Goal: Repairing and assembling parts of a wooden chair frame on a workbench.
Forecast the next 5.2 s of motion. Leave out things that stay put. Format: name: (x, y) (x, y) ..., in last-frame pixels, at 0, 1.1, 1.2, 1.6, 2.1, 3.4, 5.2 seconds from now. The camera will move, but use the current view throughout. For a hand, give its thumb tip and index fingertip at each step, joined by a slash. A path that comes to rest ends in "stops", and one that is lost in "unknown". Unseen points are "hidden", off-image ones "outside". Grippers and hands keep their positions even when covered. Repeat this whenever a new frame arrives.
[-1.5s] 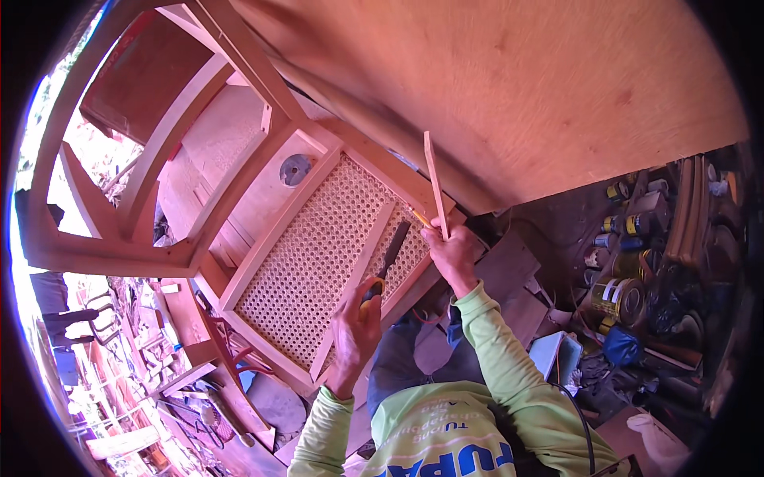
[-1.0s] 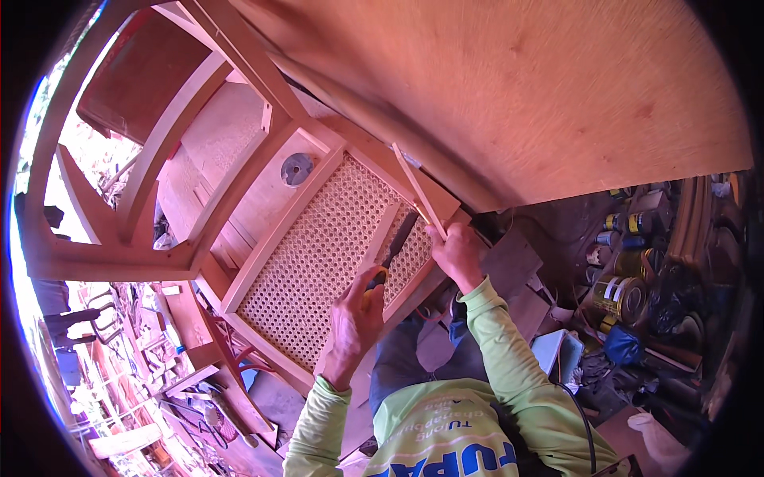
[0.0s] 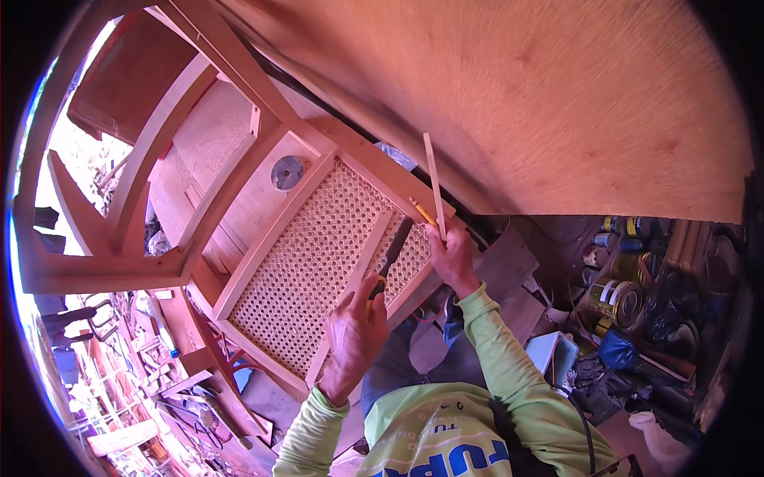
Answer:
chisel with yellow and black handle: (386, 266) (382, 271) (384, 270) (384, 267) (384, 264) (377, 247) (311, 312)
yellow pencil: (426, 215) (430, 208) (429, 208) (429, 210) (436, 211) (430, 209) (482, 235)
short mitered wooden strip: (434, 186) (446, 179) (444, 180) (445, 182) (458, 182) (446, 180) (512, 216)
left hand: (376, 299)/(374, 280) (373, 307)/(371, 283) (376, 303)/(374, 280) (374, 302)/(372, 277) (375, 298)/(373, 274) (369, 266)/(369, 257) (315, 340)/(302, 325)
right hand: (426, 227)/(432, 232) (431, 219)/(432, 225) (430, 219)/(430, 224) (432, 221)/(430, 222) (436, 224)/(434, 227) (430, 222)/(433, 233) (477, 247)/(469, 239)

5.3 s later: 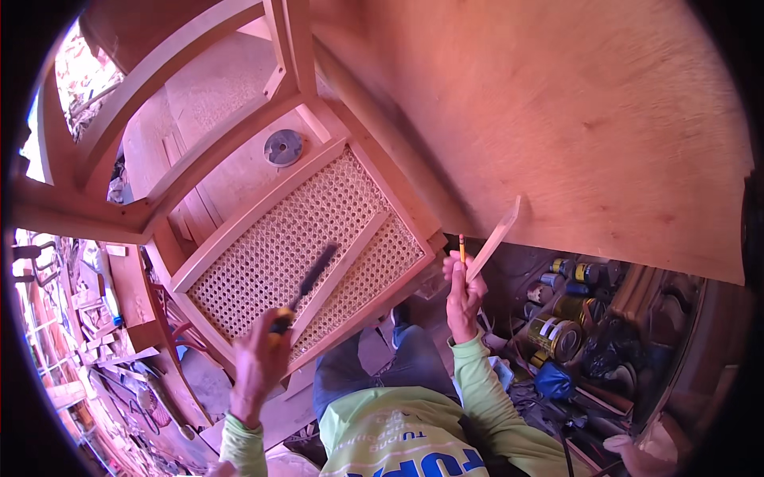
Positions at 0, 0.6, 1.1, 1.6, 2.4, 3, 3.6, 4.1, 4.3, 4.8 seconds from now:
chisel with yellow and black handle: (295, 299) (376, 286) (371, 281) (369, 314) (372, 288) (260, 314) (183, 407) (142, 388) (146, 397) (146, 397)
yellow pencil: (462, 252) (438, 235) (441, 235) (439, 235) (435, 243) (457, 229) (365, 137) (307, 245) (321, 257) hidden
short mitered wooden strip: (494, 240) (463, 215) (466, 216) (465, 215) (464, 222) (476, 216) (398, 112) (347, 207) (363, 218) (391, 219)
left hand: (289, 331)/(280, 312) (367, 318)/(365, 292) (356, 309)/(360, 291) (361, 343)/(357, 323) (358, 313)/(364, 290) (269, 341)/(252, 332) (203, 413)/(191, 416) (141, 363)/(146, 373) (164, 354)/(158, 347) (321, 271)/(325, 262)
right hand: (457, 263)/(449, 253) (441, 246)/(427, 242) (441, 250)/(427, 242) (439, 249)/(429, 243) (437, 254)/(428, 249) (454, 246)/(447, 240) (362, 152)/(352, 140) (332, 257)/(332, 252) (335, 275)/(333, 272) (383, 268)/(379, 256)

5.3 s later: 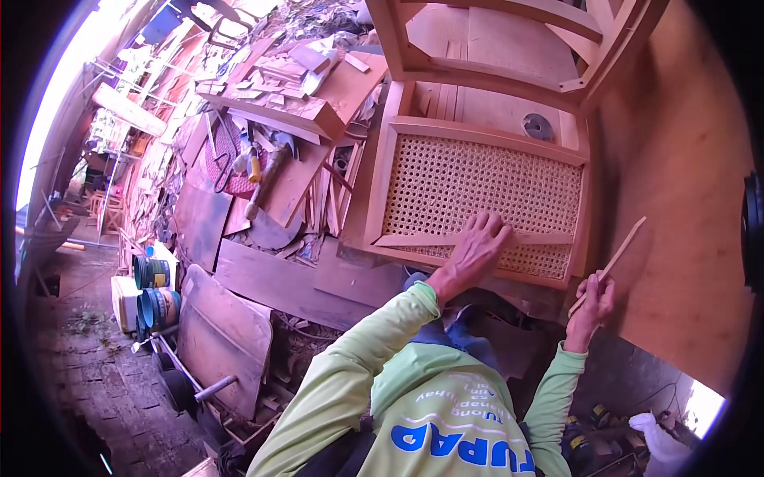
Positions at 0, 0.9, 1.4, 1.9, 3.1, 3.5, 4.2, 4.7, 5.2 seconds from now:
short mitered wooden strip: (610, 264) (543, 256) (427, 249) (429, 243) (433, 230) (418, 241) (414, 254) (407, 254) (386, 265)
long mitered wooden strip: (473, 240) (467, 259) (471, 264) stops
left hand: (499, 245)/(505, 233) (476, 260)/(482, 250) (397, 206)/(370, 188) (402, 209)/(379, 196) (404, 207)/(380, 197) (407, 207)/(386, 195) (403, 212)/(383, 190) (396, 214)/(376, 197) (431, 212)/(417, 187)
right hand: (597, 274)/(596, 268) (537, 269)/(541, 267) (457, 257)/(449, 244) (455, 255)/(453, 248) (448, 257)/(456, 247) (429, 259)/(432, 243) (435, 267)/(428, 245) (427, 267)/(420, 250) (413, 270)/(410, 256)

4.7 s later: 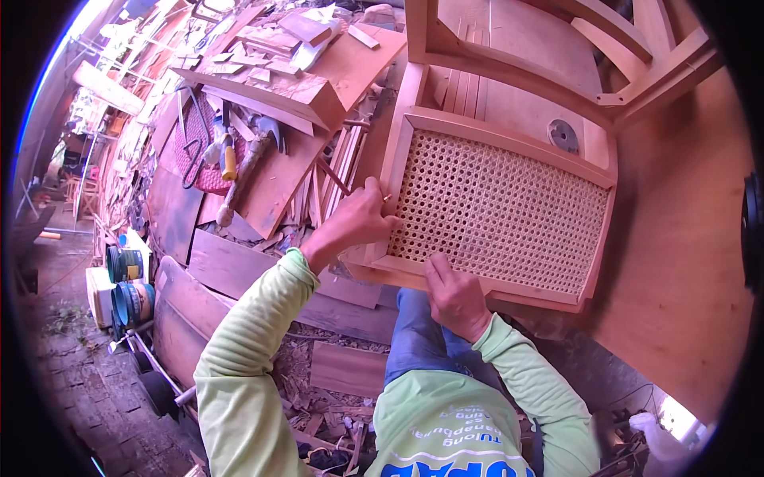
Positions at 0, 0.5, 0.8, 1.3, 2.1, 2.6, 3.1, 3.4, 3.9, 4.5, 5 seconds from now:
short mitered wooden strip: (412, 270) (385, 280) (365, 277) (353, 260) (597, 282) (590, 223) (583, 224) (581, 222) (581, 226) (582, 220) (579, 219)
long mitered wooden strip: (482, 285) (482, 285) (466, 276) stops
left hand: (400, 222)/(377, 199) (447, 227)/(434, 197) (522, 299)/(533, 278) (514, 297)/(530, 287) (521, 294)/(531, 282) (525, 292)/(532, 283) (524, 293)/(533, 284) (519, 291)/(530, 283) (517, 291)/(529, 284) (519, 290)/(530, 284) (524, 292)/(530, 285)
right hand: (434, 285)/(428, 267) (415, 285)/(413, 270) (420, 275)/(423, 261) (405, 295)/(406, 277) (581, 322)/(589, 310) (576, 238)/(587, 237) (570, 236)/(589, 229) (567, 239)/(587, 223) (567, 247)/(589, 223) (568, 244)/(586, 216) (569, 243)/(583, 236)

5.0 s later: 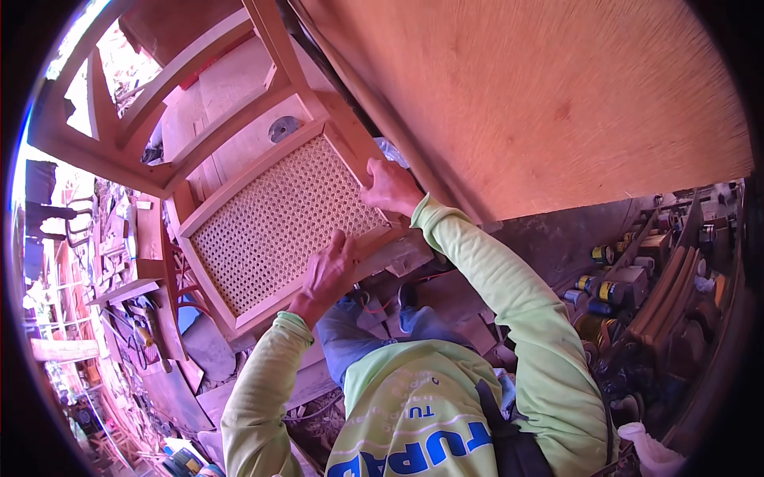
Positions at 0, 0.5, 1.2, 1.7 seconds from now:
short mitered wooden strip: (351, 165) (363, 154) (346, 169) (346, 171)
right hand: (361, 188)/(371, 170) (365, 185)/(377, 179) (357, 192)/(360, 177) (354, 192)/(359, 179)

